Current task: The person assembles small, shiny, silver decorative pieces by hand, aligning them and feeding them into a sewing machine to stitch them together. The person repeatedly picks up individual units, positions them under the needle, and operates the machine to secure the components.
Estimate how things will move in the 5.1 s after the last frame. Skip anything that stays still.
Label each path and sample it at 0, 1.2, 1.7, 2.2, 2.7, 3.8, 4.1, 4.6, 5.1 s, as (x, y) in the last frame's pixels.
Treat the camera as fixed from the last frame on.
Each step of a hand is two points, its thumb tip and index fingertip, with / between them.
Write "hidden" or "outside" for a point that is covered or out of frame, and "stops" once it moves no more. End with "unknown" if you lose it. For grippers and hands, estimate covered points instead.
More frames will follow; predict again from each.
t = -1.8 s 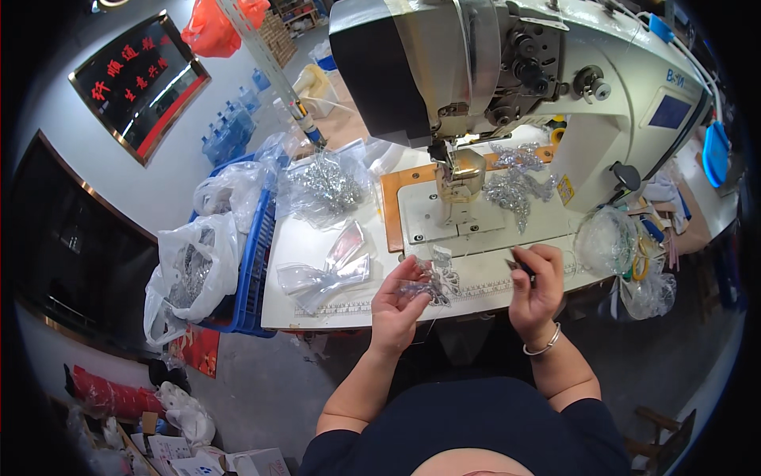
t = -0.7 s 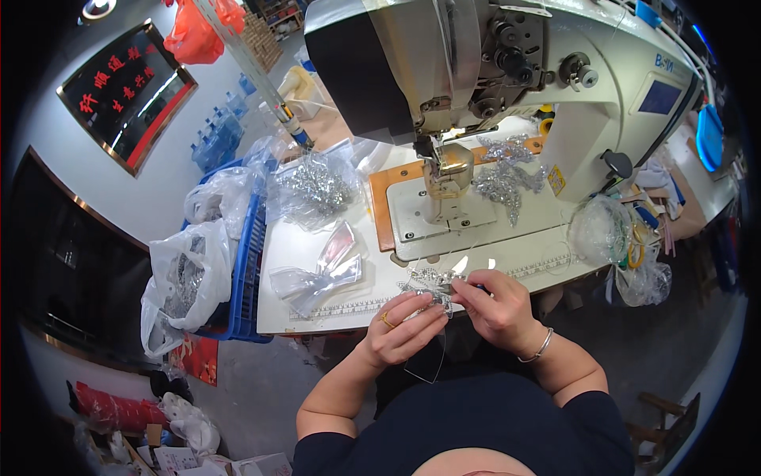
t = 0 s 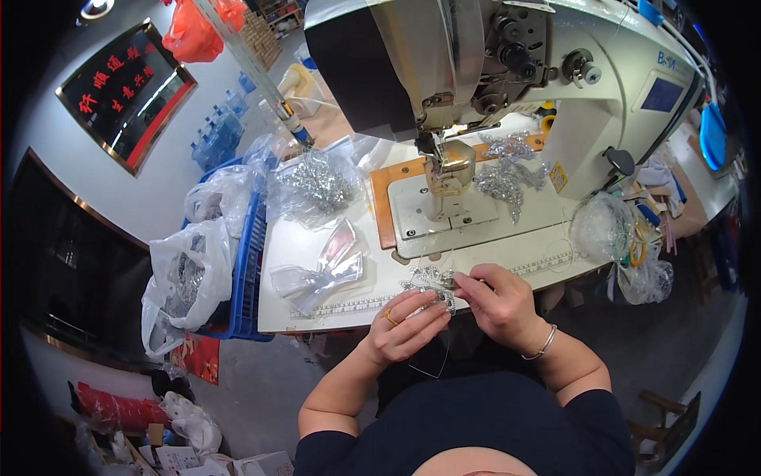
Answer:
silver rhinestone butterfly on clear strap: (430, 286) (421, 295) (416, 298) (428, 285) (430, 281) (431, 280) (427, 278) (329, 193) (318, 183)
green and blue thread snips: (461, 286) (538, 247) stops
left hand: (439, 321)/(445, 313) (429, 302)/(411, 267) (393, 302)/(411, 280) (416, 292)/(404, 269) (418, 291)/(405, 271) (417, 290)/(415, 266) (409, 289)/(411, 265) (330, 214)/(319, 199) (333, 212)/(328, 202)
right hand: (463, 294)/(462, 280) (427, 340)/(435, 276) (447, 285)/(433, 269) (457, 276)/(448, 257) (462, 278)/(454, 262) (461, 260)/(465, 250) (470, 278)/(467, 266) (478, 278)/(480, 266) (475, 282)/(477, 273)

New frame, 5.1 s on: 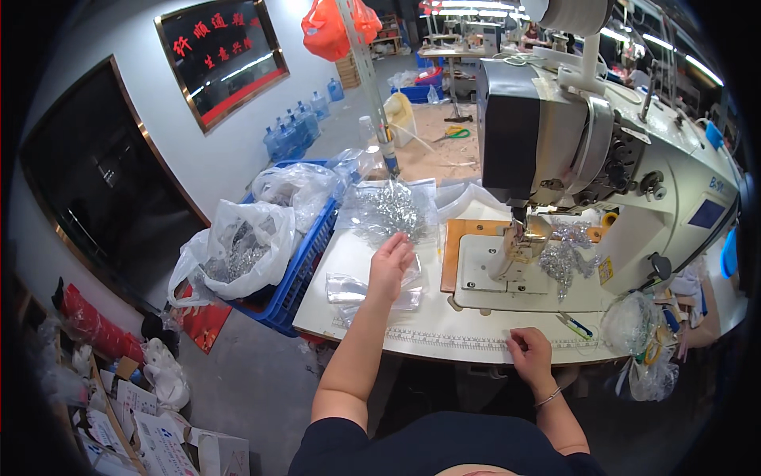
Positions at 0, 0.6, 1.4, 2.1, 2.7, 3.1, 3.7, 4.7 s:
clear plastic strap piece: hidden hidden (373, 293) (367, 290) (370, 291) (392, 281) (466, 320) (464, 318)
silver rhinestone butterfly: (562, 275) (562, 275) (562, 275) (562, 275) (562, 275) (562, 275) (562, 275) (512, 314)
left hand: (404, 243)/(399, 232) (389, 285)/(380, 267) (373, 294)/(369, 286) (364, 310)/(362, 309) (377, 324)/(382, 323) (389, 345)/(390, 342) (499, 364)/(504, 343) (506, 328)/(503, 302)
right hand: (510, 342)/(514, 335) (508, 347)/(511, 342) (499, 347)/(502, 342) (391, 304)/(385, 296) (393, 290)/(400, 287) (406, 276)/(408, 267) (568, 305)/(573, 299) (530, 326)/(530, 311)

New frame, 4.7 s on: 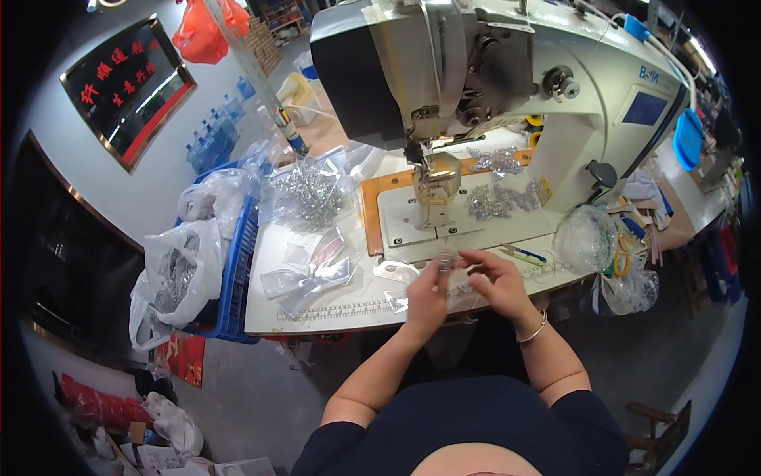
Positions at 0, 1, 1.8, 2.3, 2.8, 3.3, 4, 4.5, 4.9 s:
clear plastic strap piece: (398, 278) (398, 278) (419, 282) stops
silver rhinestone butterfly: (451, 261) (486, 268) (437, 285) (434, 288) (433, 290) (433, 290) (440, 281) (435, 281) (422, 289)
left hand: (448, 276)/(437, 251) (435, 334)/(434, 306) (428, 284)/(420, 271) (426, 288)/(419, 274) (424, 288)/(417, 270) (424, 288)/(418, 272) (433, 311)/(436, 287) (440, 314)/(437, 288) (429, 296)/(414, 279)
right hand: (471, 269)/(467, 254) (493, 272)/(489, 254) (445, 280)/(446, 271) (444, 284)/(445, 274) (444, 284)/(445, 272) (444, 285)/(444, 272) (460, 271)/(453, 255) (454, 285)/(456, 265) (419, 262)/(428, 275)

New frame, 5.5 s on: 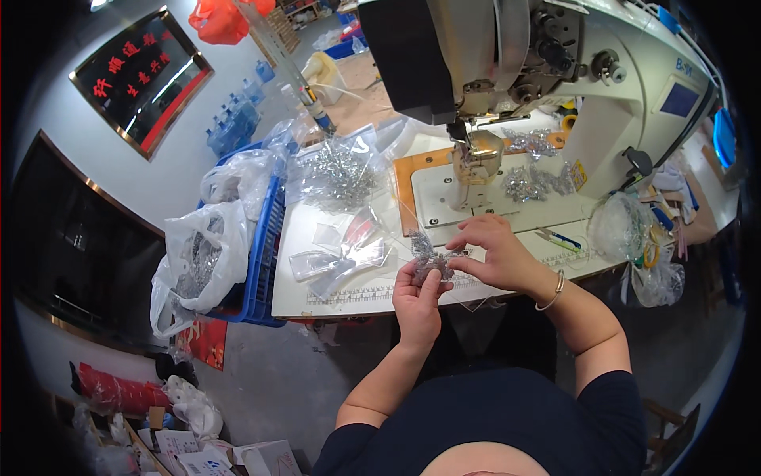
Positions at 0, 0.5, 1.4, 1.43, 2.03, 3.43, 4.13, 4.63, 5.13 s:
clear plastic strap piece: (433, 262) (443, 274) (447, 277) (447, 277) (442, 278) (443, 281) (440, 276) (428, 269) (428, 265)
silver rhinestone butterfly: (430, 259) (440, 272) (445, 276) (445, 276) (440, 277) (442, 280) (437, 275) (423, 264) (425, 265)
left hand: (434, 273)/(425, 257) (440, 283)/(433, 253) (439, 285)/(444, 261) (440, 285)/(444, 262) (444, 285)/(440, 265) (440, 286)/(440, 269) (435, 281)/(429, 267) (421, 270)/(419, 256) (431, 272)/(422, 259)
right hand: (458, 268)/(457, 250) (461, 275)/(460, 267) (463, 276)/(465, 272) (464, 276)/(465, 273) (458, 277)/(461, 275) (460, 277)/(462, 277) (465, 280)/(466, 260) (465, 284)/(475, 266) (442, 320)/(453, 268)

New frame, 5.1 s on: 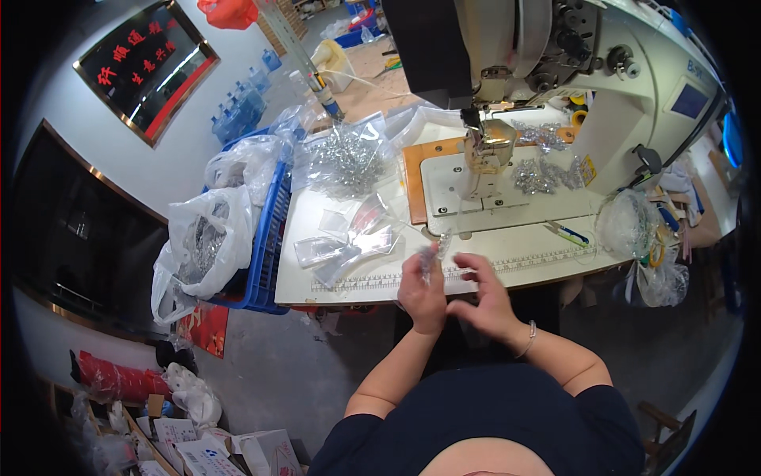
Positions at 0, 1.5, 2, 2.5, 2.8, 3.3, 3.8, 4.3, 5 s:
clear plastic strap piece: (435, 253) (464, 256) (455, 252) (457, 257) (455, 259) (455, 264) (453, 262) (474, 318) (473, 329)
silver rhinestone butterfly: (433, 253) (462, 255) (453, 249) (456, 255) (453, 258) (453, 262) (450, 260) (478, 272) (469, 288)
left hand: (438, 261)/(430, 248) (456, 263)/(456, 247) (450, 258)/(446, 248) (451, 263)/(445, 251) (446, 266)/(444, 256) (452, 269)/(445, 256) (453, 267)/(444, 256) (466, 294)/(462, 295) (457, 309)/(462, 314)
right hand: (449, 309)/(461, 257) (476, 256)/(468, 253) (489, 263)/(500, 244) (473, 264)/(480, 255) (472, 264)/(481, 253) (471, 265)/(481, 257) (470, 267)/(482, 262) (496, 257)/(490, 253) (487, 271)/(473, 279)

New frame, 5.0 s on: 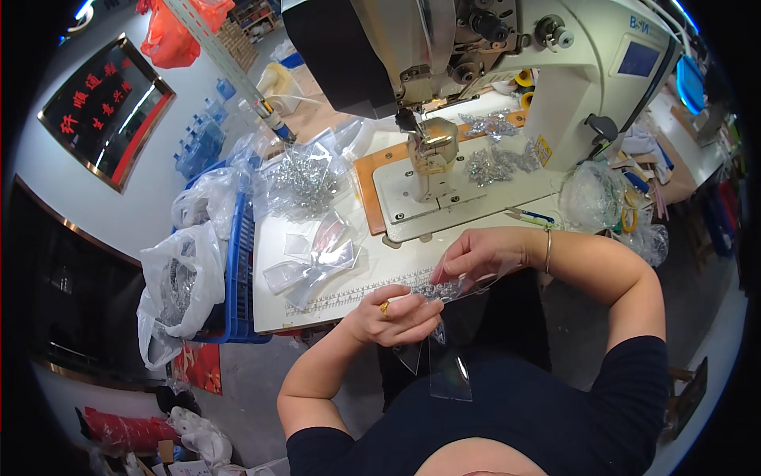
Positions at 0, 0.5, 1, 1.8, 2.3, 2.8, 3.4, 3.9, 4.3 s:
clear plastic strap piece: (445, 330) (442, 326) (429, 299) (433, 269) (429, 193) (432, 151) (425, 144) stops
silver rhinestone butterfly: (434, 290) (425, 284) (417, 285) (423, 258) (425, 189) (426, 146) (420, 143) stops
left hand: (425, 312)/(431, 317) (427, 302)/(432, 305) (425, 276)/(395, 247) (412, 276)/(425, 234) (425, 209)/(423, 190) (410, 152)/(417, 150) (401, 138)/(400, 138) stops
right hand: (448, 271)/(437, 280) (443, 291)/(438, 278) (437, 271)/(439, 265) (438, 247)/(444, 240) (443, 187)/(450, 184) (437, 144)/(443, 141) (431, 129)/(437, 130) (430, 132)/(430, 125) (427, 133)/(426, 122)

